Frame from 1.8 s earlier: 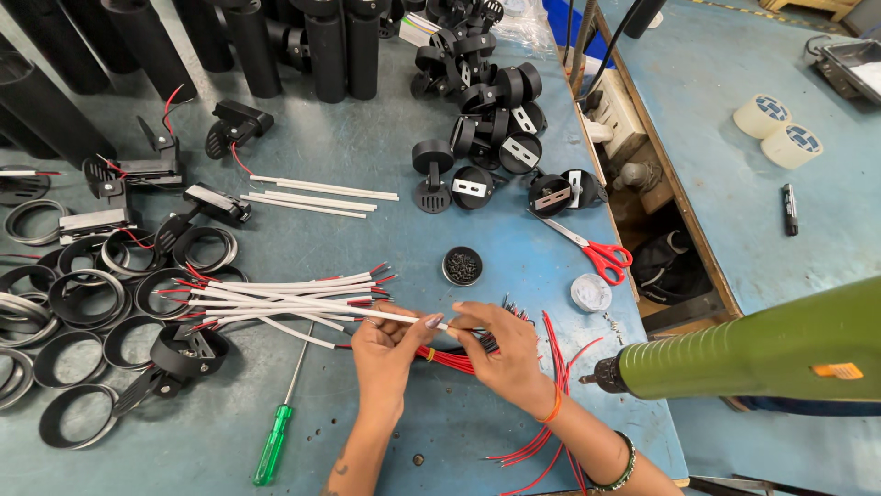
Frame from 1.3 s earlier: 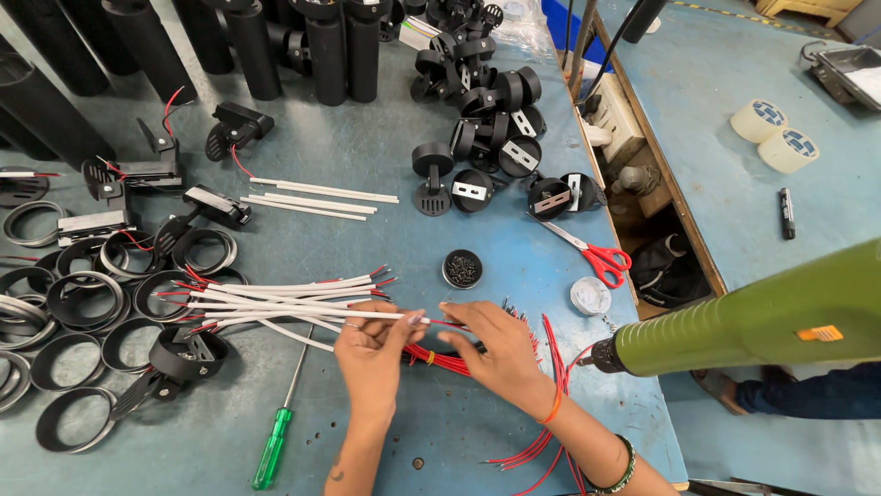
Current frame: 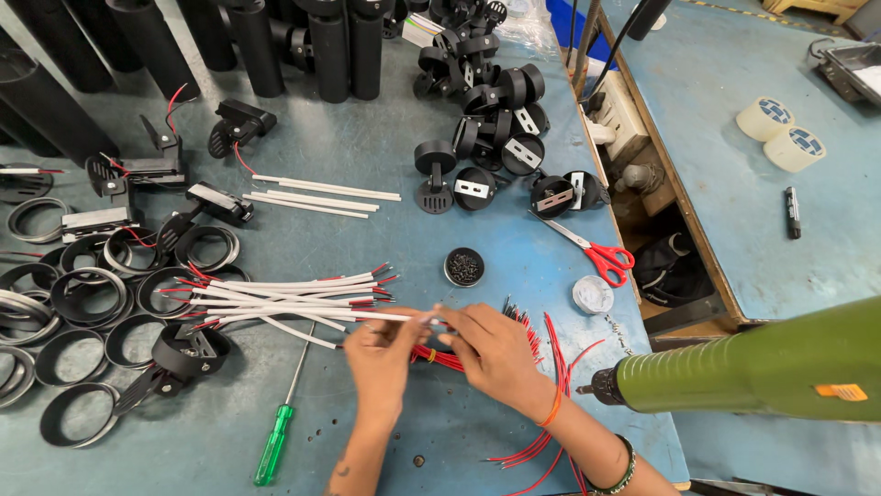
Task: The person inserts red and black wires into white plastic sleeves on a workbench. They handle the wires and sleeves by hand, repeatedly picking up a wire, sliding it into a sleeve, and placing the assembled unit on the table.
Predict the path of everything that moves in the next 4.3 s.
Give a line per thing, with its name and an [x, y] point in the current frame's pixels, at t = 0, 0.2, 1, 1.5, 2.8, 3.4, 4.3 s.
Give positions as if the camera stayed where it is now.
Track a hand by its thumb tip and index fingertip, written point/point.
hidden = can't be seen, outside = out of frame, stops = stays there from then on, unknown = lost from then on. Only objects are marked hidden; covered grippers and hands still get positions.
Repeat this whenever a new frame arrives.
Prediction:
white plastic sleeve: [374, 316] [343, 317] [354, 320] [340, 322] [347, 320] [282, 288] hidden
red and black wire pair: [443, 324] [432, 318] [413, 323] [388, 319] [358, 320] [286, 287] hidden
left hand: [419, 317]/[420, 315] [407, 313]/[410, 310] [420, 318]/[422, 315] [417, 314]/[419, 312] [424, 315]/[425, 314] [354, 261]/[362, 277] outside

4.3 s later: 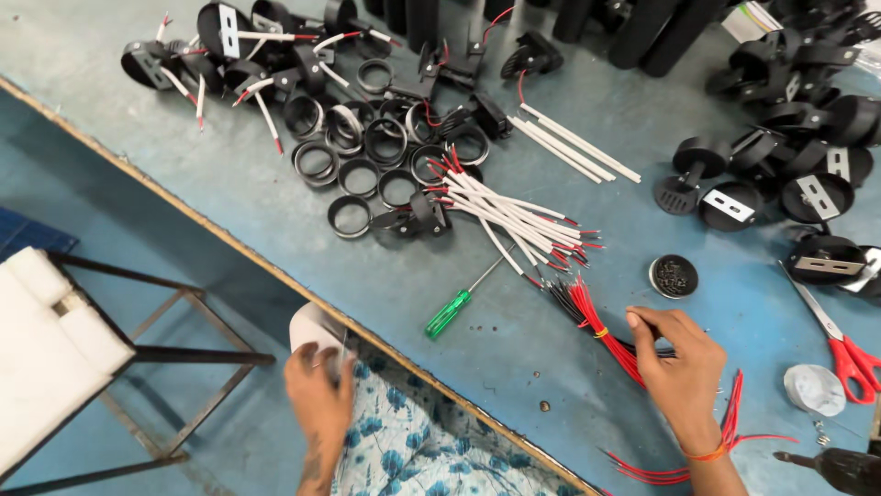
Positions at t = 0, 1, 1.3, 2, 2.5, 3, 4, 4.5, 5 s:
white plastic sleeve: [555, 149] [555, 149] [555, 149] [555, 149] [561, 157] [576, 147] [593, 281] [581, 284] [598, 287]
banded bundle of red and black wires: [617, 347] [617, 347] [617, 347] [621, 345] [617, 346] [619, 346] [648, 332] [642, 337] [636, 343]
left hand: [350, 358]/[332, 351] [365, 412]/[379, 402] [472, 461]/[476, 458] [578, 183]/[586, 163] [566, 174]/[574, 161] [589, 168]/[594, 159] [607, 286]/[601, 289] [593, 294]/[585, 301] [598, 296]/[597, 291]
right hand: [636, 319]/[635, 310] [626, 330]/[626, 327] [633, 334]/[637, 327] [593, 338]/[606, 331] [591, 336]/[604, 329] [591, 336]/[604, 329] [628, 319]/[636, 312] [623, 320]/[633, 315] [614, 325]/[624, 319]

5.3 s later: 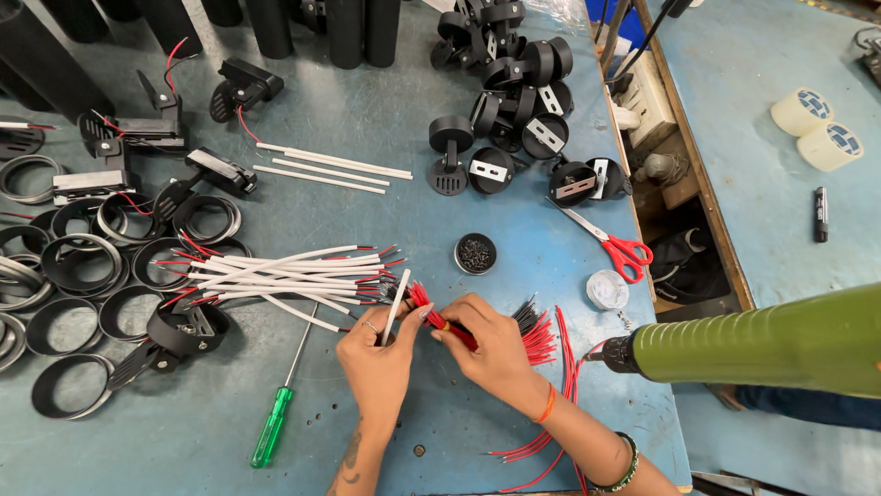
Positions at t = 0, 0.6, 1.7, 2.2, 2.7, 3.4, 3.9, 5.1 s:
white plastic sleeve: [391, 320] [388, 317] [400, 319] [299, 343] [181, 397] [383, 313] [388, 309] [397, 316]
red and black wire pair: hidden hidden [450, 324] [401, 322] [346, 359] [448, 324] [449, 314] [453, 320]
left hand: [418, 310]/[411, 303] [417, 308]/[411, 313] [422, 313]/[418, 309] [314, 309]/[311, 303] [240, 380]/[234, 373] [415, 305]/[406, 282] [417, 297]/[412, 275] [439, 310]/[433, 297]
right hand: [435, 333]/[444, 316] [440, 327]/[445, 312] [433, 333]/[441, 310] [433, 339]/[434, 323] [455, 317]/[450, 304] [458, 331]/[444, 322] [470, 322]/[459, 301] [456, 325]/[448, 320]

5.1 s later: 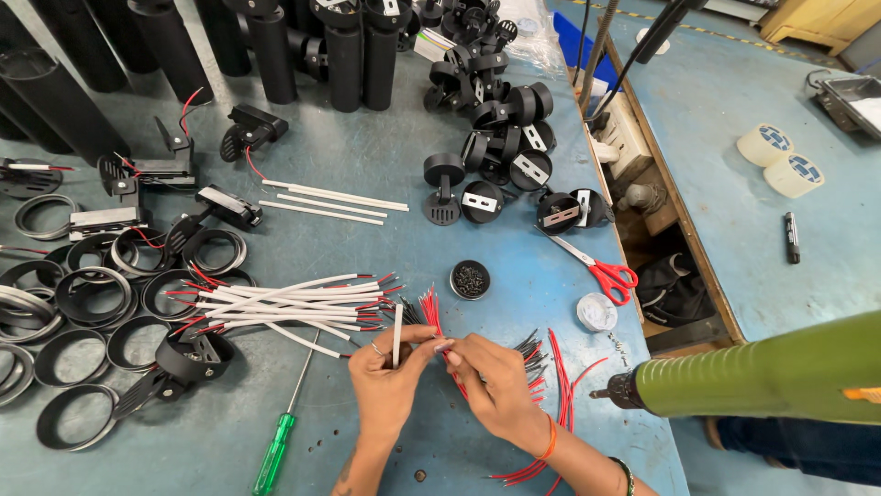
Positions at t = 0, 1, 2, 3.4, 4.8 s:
white plastic sleeve: [396, 347] [388, 350] [322, 343] [350, 321] [348, 332]
red and black wire pair: [452, 350] [446, 339] [428, 380] [442, 334] [387, 329]
left hand: [437, 341]/[431, 327] [422, 331]/[421, 319] [290, 322]/[309, 310] [408, 325]/[416, 320] [407, 327]/[414, 321]
right hand: [454, 355]/[447, 350] [455, 349]/[448, 332] [431, 382]/[426, 374] [466, 345]/[453, 327] [461, 340]/[456, 330]

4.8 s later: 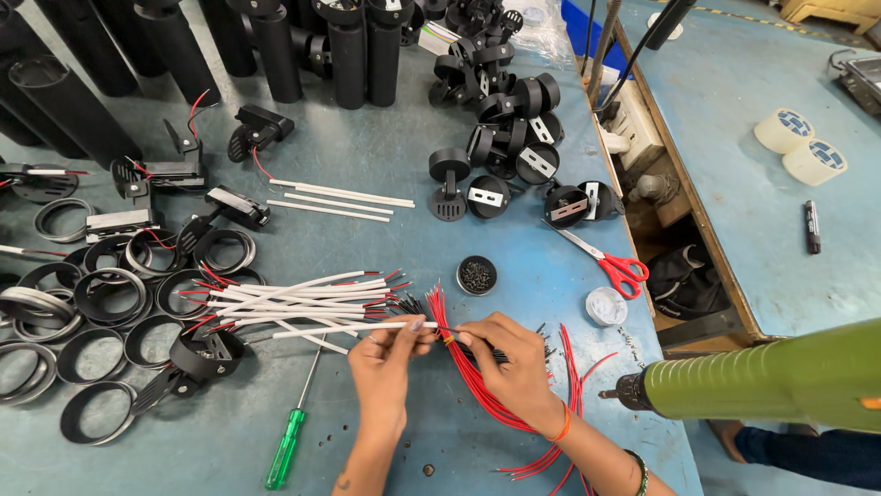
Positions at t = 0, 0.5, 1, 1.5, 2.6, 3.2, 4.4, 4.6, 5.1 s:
white plastic sleeve: [355, 328] [360, 327] [369, 328] [312, 311] hidden hidden hidden hidden hidden
red and black wire pair: [392, 325] [360, 327] [365, 329] [312, 311] hidden hidden hidden hidden hidden
red and black wire pair: hidden hidden hidden hidden hidden hidden [456, 337] [460, 345] [410, 338]
banded bundle of red and black wires: [468, 365] [468, 365] [468, 365] [468, 365] [482, 338] [478, 342] [483, 346] [477, 350] [481, 359]
left hand: [414, 323]/[421, 317] [418, 323]/[423, 320] [426, 325]/[432, 322] [369, 303]/[374, 316] [412, 281]/[413, 289] [426, 307]/[427, 303] [437, 323]/[439, 319] [440, 336]/[443, 331] [417, 342]/[421, 337]
right hand: [466, 335]/[461, 325] [467, 338]/[464, 320] [471, 340]/[470, 332] [464, 343]/[465, 323] [465, 333]/[475, 322] [459, 340]/[467, 328] [454, 346]/[450, 324] [452, 350]/[452, 330] [455, 357]/[459, 346]

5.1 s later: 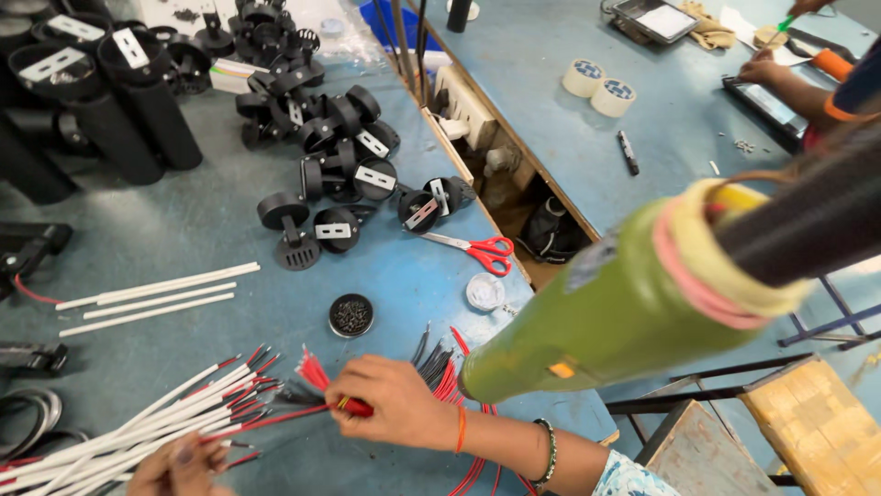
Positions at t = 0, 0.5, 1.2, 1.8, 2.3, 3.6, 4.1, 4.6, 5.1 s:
white plastic sleeve: [147, 314] [147, 314] [147, 314] [152, 315] [166, 310] [266, 449] [275, 456] [272, 465] [260, 450]
red and black wire pair: [282, 417] outside [324, 402] [360, 367] [365, 366] [345, 402] [355, 405] [351, 399] [365, 397]
left hand: [292, 418]/[295, 411] outside [257, 403]/[271, 392] [195, 319]/[187, 303] [186, 303]/[183, 283] [311, 409]/[309, 400] [320, 416]/[320, 405] [315, 416]/[302, 403] [262, 422]/[250, 387]
right hand: [339, 416]/[337, 404] [343, 404]/[339, 391] [331, 410]/[311, 403] [348, 367]/[333, 372] [350, 366]/[336, 368] [335, 418]/[324, 406] [351, 407]/[343, 411] [343, 406]/[332, 395] [347, 401]/[336, 389]

